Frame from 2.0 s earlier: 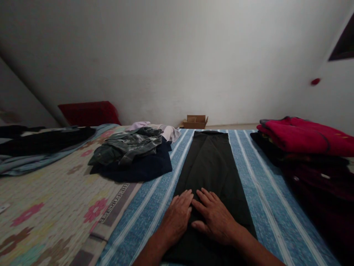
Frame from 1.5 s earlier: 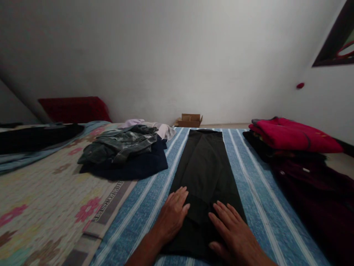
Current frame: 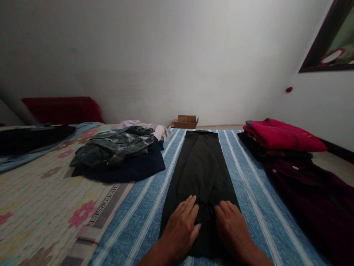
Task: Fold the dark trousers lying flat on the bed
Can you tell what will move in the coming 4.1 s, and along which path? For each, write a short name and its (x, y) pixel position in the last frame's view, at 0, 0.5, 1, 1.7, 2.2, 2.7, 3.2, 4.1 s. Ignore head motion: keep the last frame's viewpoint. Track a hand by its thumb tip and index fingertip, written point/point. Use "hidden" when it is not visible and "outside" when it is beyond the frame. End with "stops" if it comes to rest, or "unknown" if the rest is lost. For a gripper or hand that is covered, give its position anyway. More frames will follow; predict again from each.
left hand: (195, 226)/(201, 208) (194, 213)/(199, 208) (196, 219)/(201, 208) (191, 258)/(197, 217) (174, 260)/(193, 222) (163, 261)/(192, 225) (165, 261)/(194, 229) (175, 238)/(193, 223)
right hand: (221, 215)/(216, 219) (220, 214)/(216, 218) (218, 216)/(215, 221) (219, 261)/(212, 228) (234, 250)/(212, 231) (230, 245)/(211, 229) (226, 246)/(211, 232) (224, 239)/(210, 222)

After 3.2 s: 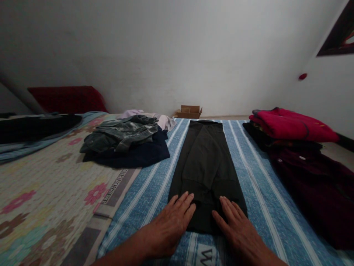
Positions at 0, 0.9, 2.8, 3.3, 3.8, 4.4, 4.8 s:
dark green collared garment: (207, 170) (207, 170) (205, 164) (210, 179) (207, 160) (206, 151) (207, 154)
left hand: (171, 235)/(198, 209) (179, 217)/(196, 204) (188, 204)/(194, 201) (195, 239)/(199, 242) unknown
right hand: (227, 225)/(213, 212) (225, 218)/(212, 204) (230, 205)/(214, 197) unknown

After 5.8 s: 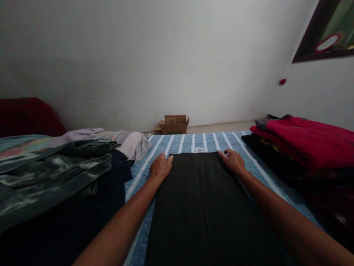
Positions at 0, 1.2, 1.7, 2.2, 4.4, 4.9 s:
dark green collared garment: (202, 205) (204, 207) (242, 210) hidden outside (222, 243)
left hand: (171, 156)/(166, 158) (180, 160)/(178, 158) unknown
right hand: (219, 152)/(223, 155) (216, 154)/(218, 155) outside unknown

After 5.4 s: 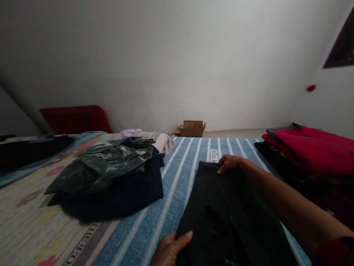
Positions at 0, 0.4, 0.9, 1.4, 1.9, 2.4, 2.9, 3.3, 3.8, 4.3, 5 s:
dark green collared garment: (230, 214) (224, 212) (224, 214) (228, 216) (219, 215) (219, 216) (220, 219) (220, 219) (221, 220) (221, 218) (224, 214)
left hand: (191, 232)/(191, 225) (186, 223)/(188, 212) (212, 142)/(215, 142) (196, 192)/(199, 178) (189, 195)/(188, 176) (187, 196)/(189, 177) (186, 197)/(191, 199) (184, 204)/(192, 201) (188, 190)/(195, 186) (188, 184)/(190, 187) (186, 180)/(190, 182)
right hand: (220, 174)/(221, 172) (231, 161)/(233, 159) (270, 223)/(258, 222) (286, 243)/(290, 250) (229, 183)/(226, 185) (205, 192)/(204, 187) (209, 193)/(207, 197) (206, 197)/(209, 202) (207, 199)/(209, 204) (211, 203)/(211, 206) (199, 208)/(204, 190)

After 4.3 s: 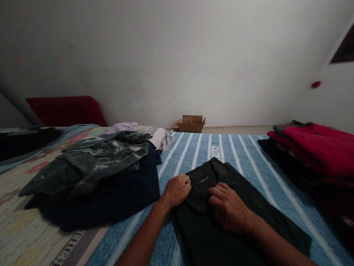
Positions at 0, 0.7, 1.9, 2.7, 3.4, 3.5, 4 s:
dark green collared garment: (224, 225) (227, 220) (227, 216) (227, 218) (228, 225) (228, 225) (228, 222)
left hand: (187, 185)/(189, 188) (185, 181)/(189, 183) (222, 175)/(219, 178) (217, 169)/(219, 170) (201, 194)/(207, 191) (205, 198)/(210, 193) (209, 199)/(211, 189)
right hand: (213, 207)/(213, 211) (200, 213)/(205, 193) (224, 190)/(226, 197) (220, 192)/(226, 197) (218, 196)/(224, 197) (218, 196)/(225, 196) (221, 194)/(225, 197)

